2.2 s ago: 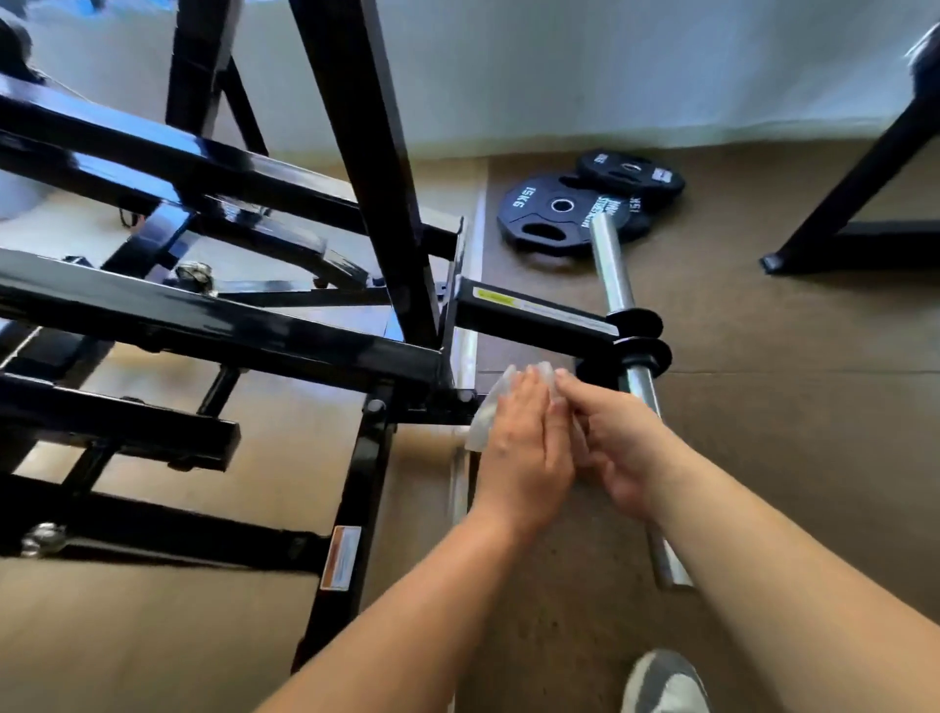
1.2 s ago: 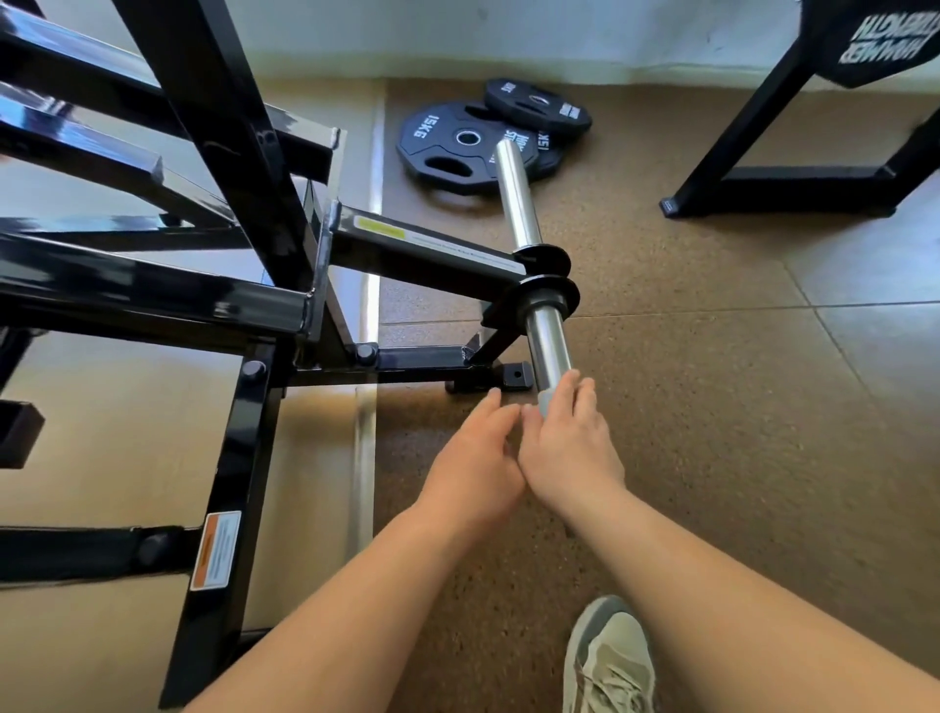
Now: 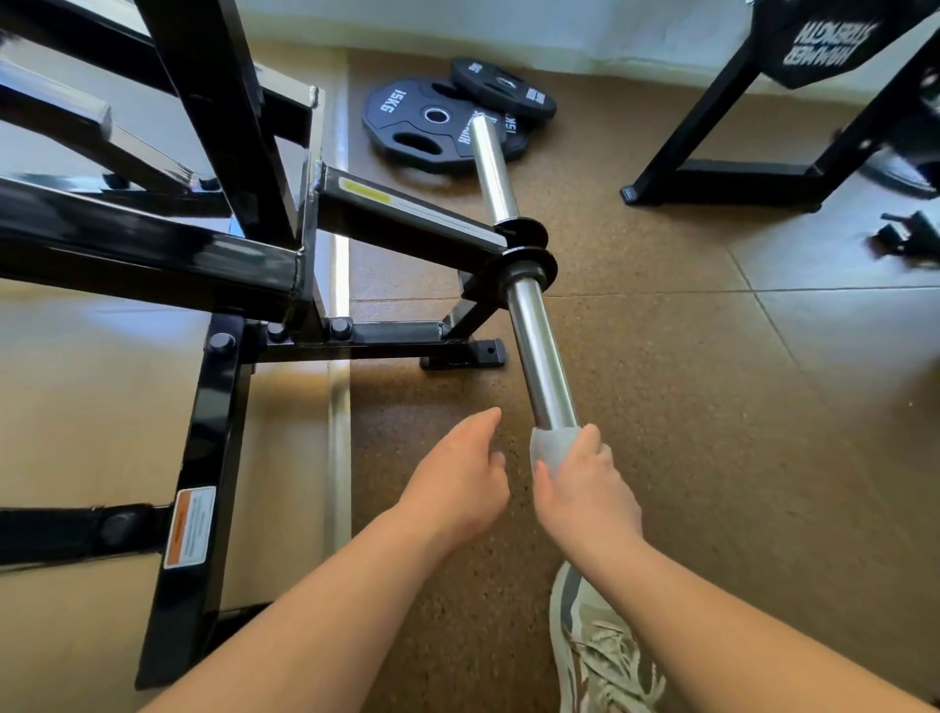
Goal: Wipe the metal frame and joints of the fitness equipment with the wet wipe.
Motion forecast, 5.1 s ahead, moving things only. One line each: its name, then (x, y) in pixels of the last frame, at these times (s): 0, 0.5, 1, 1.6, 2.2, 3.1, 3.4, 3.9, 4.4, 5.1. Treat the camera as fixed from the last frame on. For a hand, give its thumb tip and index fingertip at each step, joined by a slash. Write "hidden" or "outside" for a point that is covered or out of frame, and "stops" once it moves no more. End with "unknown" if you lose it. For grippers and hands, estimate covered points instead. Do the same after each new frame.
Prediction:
white wet wipe: (554, 448) (515, 318) (534, 391) (558, 367) (536, 331) (531, 477) (361, 533) (161, 548) (183, 594) (199, 505)
left hand: (501, 451)/(495, 398) (447, 429)/(435, 380) (470, 444)/(473, 392) (526, 348)/(536, 383) (558, 315)/(524, 329) (523, 412)/(527, 432) (358, 457)/(378, 456) (147, 549)/(135, 547) (101, 601)/(84, 595) (94, 533)/(98, 513)
right hand: (540, 460)/(581, 438) (514, 332)/(564, 270) (509, 420)/(570, 341) (589, 309)/(587, 289) (587, 310)/(578, 307) (526, 349)/(523, 340) (332, 448)/(334, 471) (256, 443)/(247, 449) (165, 523)/(151, 494) (168, 518)/(178, 477)

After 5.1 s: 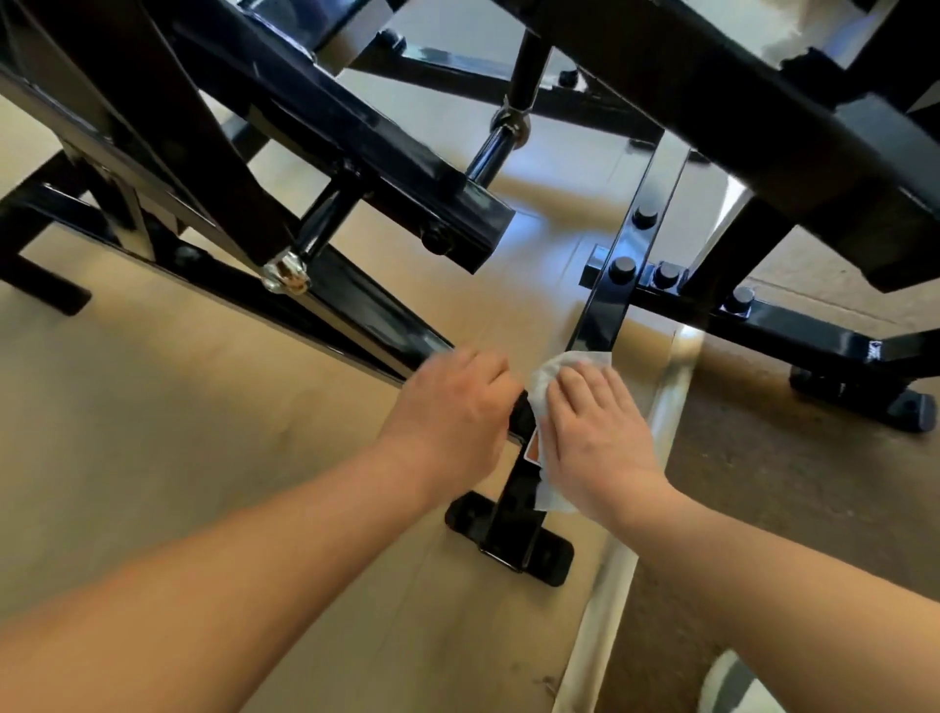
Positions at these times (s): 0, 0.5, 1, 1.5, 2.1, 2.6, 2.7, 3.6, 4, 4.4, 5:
white wet wipe: (566, 419) (604, 315) (606, 325) (585, 384) (577, 419) (601, 325) (597, 331) (552, 446) (586, 368) (590, 340) (574, 391)
left hand: (517, 404)/(517, 386) (489, 384)/(474, 328) (501, 391)/(479, 329) (499, 392)/(477, 335) (506, 385)/(469, 351) (506, 386)/(464, 359) (507, 387)/(466, 357) (500, 382)/(464, 356) (496, 377)/(473, 349) (497, 380)/(475, 344) (483, 381)/(482, 332)
right hand: (543, 417)/(551, 382) (574, 314)/(606, 274) (571, 334)/(601, 291) (552, 407)/(582, 356) (559, 423)/(605, 387) (577, 319)/(637, 300) (571, 332)/(631, 310) (506, 485)/(554, 429) (556, 389)/(583, 339) (549, 333)/(559, 309) (551, 448)/(557, 390)

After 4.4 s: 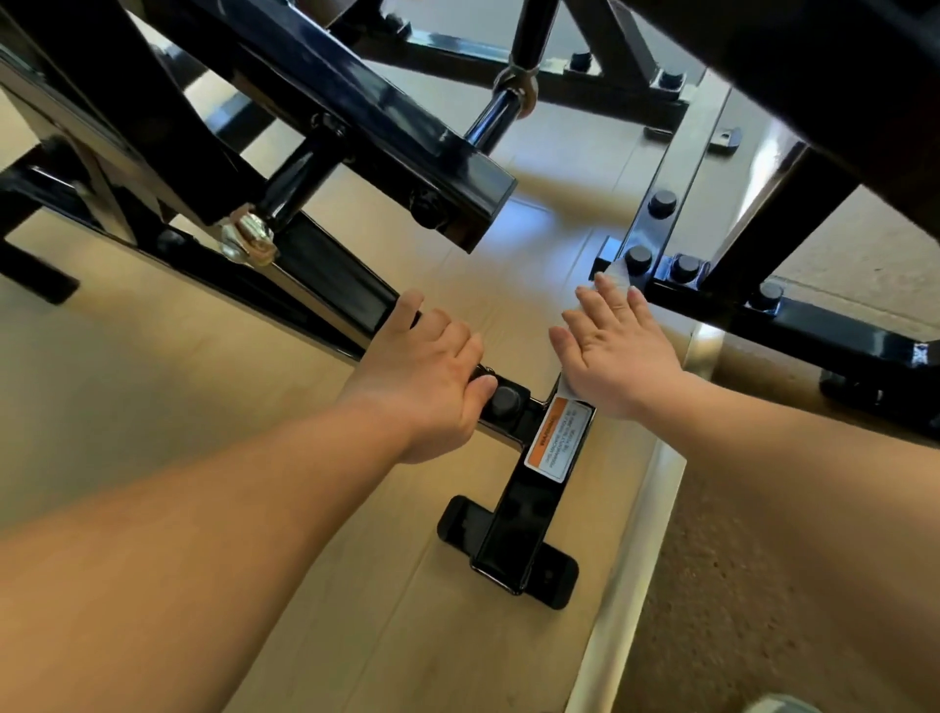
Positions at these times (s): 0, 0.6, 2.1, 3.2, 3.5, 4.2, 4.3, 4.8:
white wet wipe: (599, 335) (581, 390) (558, 393) (321, 263) (372, 341) (333, 280) (330, 280) (357, 306)
left hand: (494, 375)/(472, 337) (479, 376)/(480, 323) (493, 401)/(515, 365) (303, 382)/(334, 352) (275, 318)/(290, 288) (291, 309)/(287, 259) (297, 315)/(296, 257) (321, 353)/(325, 284)
right hand: (554, 326)/(566, 302) (554, 453)/(561, 388) (536, 440)/(556, 372) (313, 279)/(339, 223) (368, 286)/(384, 271) (316, 294)/(342, 216) (309, 296)/(330, 213) (323, 312)/(354, 262)

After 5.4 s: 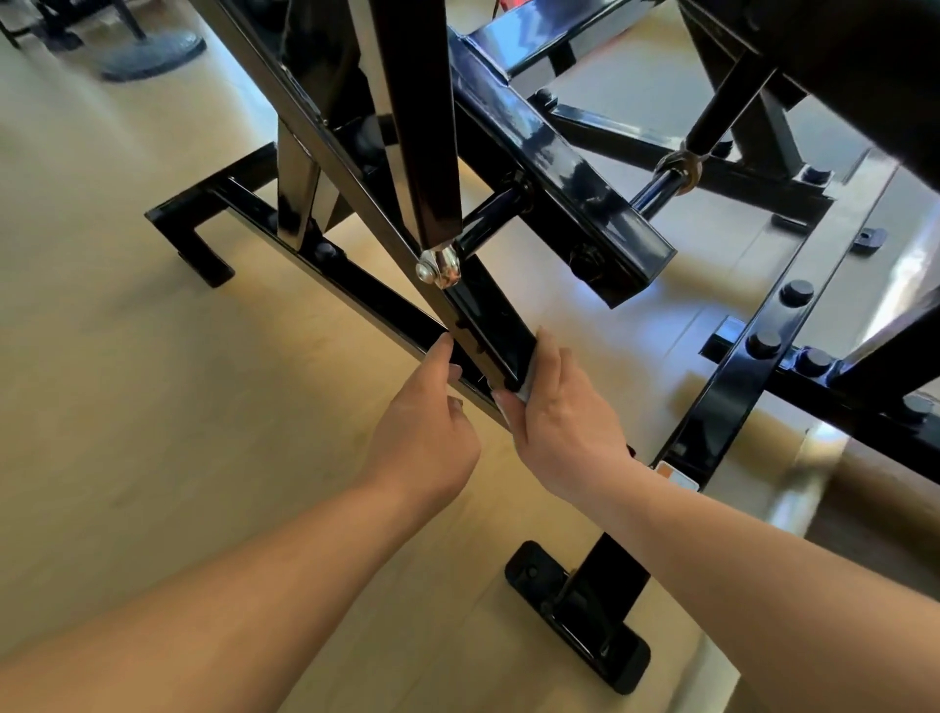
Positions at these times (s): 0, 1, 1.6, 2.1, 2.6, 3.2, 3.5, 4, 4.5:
white wet wipe: (529, 382) (487, 321) (629, 431) (616, 466) (665, 320) (607, 218) (560, 224) (572, 190) (510, 111)
left hand: (449, 402)/(448, 328) (441, 415)/(437, 341) (487, 433)/(482, 358) (495, 447)/(500, 384) (558, 333)/(557, 363) (505, 320)/(511, 295) (497, 313)/(503, 282) (502, 295)/(491, 262) (470, 306)/(466, 257)
right hand: (496, 389)/(535, 327) (446, 333)/(488, 308) (643, 408)/(640, 405) (581, 483)/(592, 431) (740, 228)/(668, 248) (614, 214)/(647, 159) (563, 251)/(594, 196) (569, 254)/(593, 181) (515, 118)/(529, 136)

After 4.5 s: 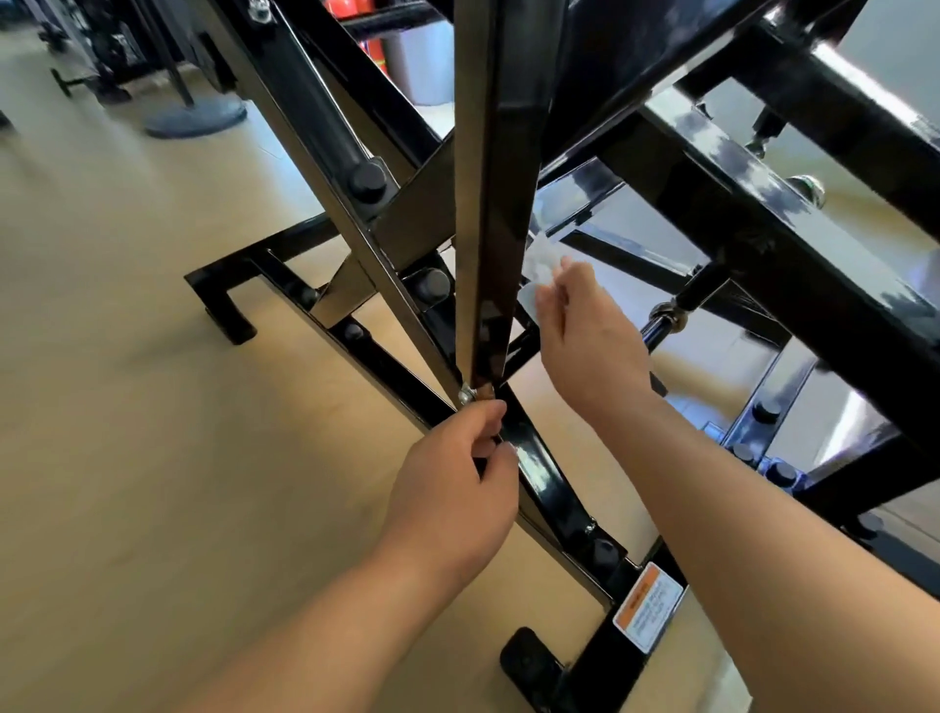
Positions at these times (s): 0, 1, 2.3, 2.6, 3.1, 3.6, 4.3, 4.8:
white wet wipe: (542, 275) (591, 332) (575, 320) (568, 320) (635, 378) (524, 427) (429, 290) (421, 266)
left hand: (505, 436)/(501, 390) (536, 460)/(541, 403) (549, 469)/(560, 411) (518, 460)/(531, 403) (596, 482)/(613, 426) (562, 418)/(589, 438) (443, 298)/(474, 276) (409, 248)/(491, 225)
right hand: (547, 284)/(554, 291) (595, 365)/(595, 315) (571, 349)/(587, 294) (549, 348)/(577, 275) (627, 421)/(642, 370) (522, 503)/(501, 426) (533, 432)/(468, 292) (541, 128)/(508, 140)

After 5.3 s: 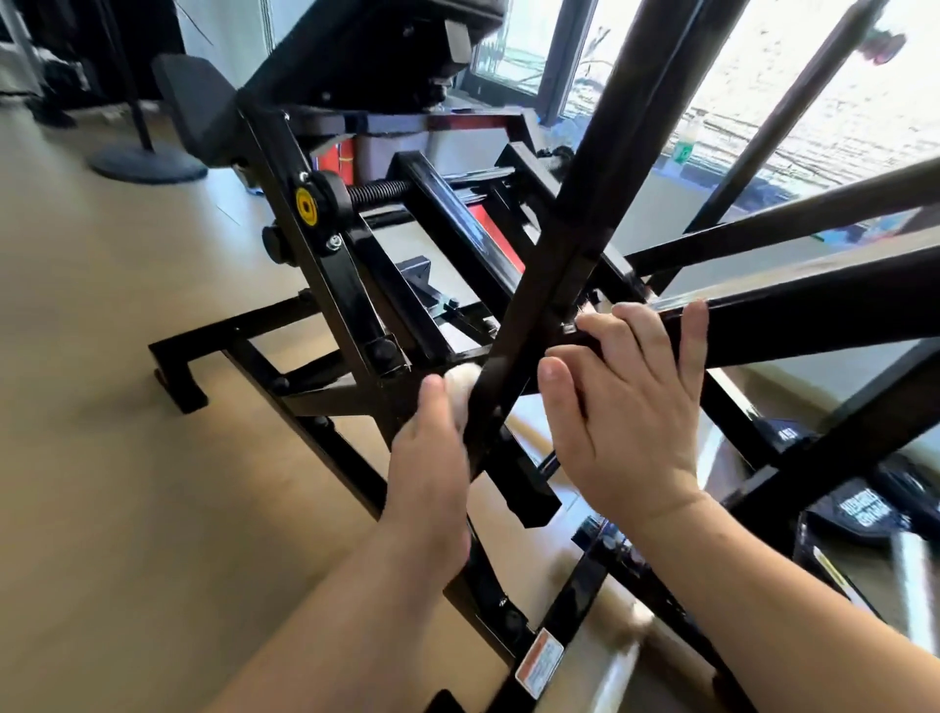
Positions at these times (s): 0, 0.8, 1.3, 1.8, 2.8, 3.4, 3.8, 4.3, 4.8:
white wet wipe: (461, 390) (456, 441) (460, 410) (469, 441) (489, 395) (585, 252) (635, 180) (553, 320) (559, 321)
left hand: (444, 371)/(500, 386) (460, 428)/(494, 427) (471, 416)/(487, 386) (479, 462)/(465, 386) (523, 387)/(518, 368) (633, 242)/(611, 225) (682, 156)/(655, 135) (584, 297)/(582, 271) (586, 311)/(575, 295)
right hand: (564, 354)/(560, 364) (538, 346)/(575, 377) (538, 346)/(576, 374) (535, 351)/(573, 378) (533, 351)/(568, 367) (640, 341)/(663, 309) (622, 331)/(655, 327) (619, 330)/(664, 329) (611, 334)/(653, 335)

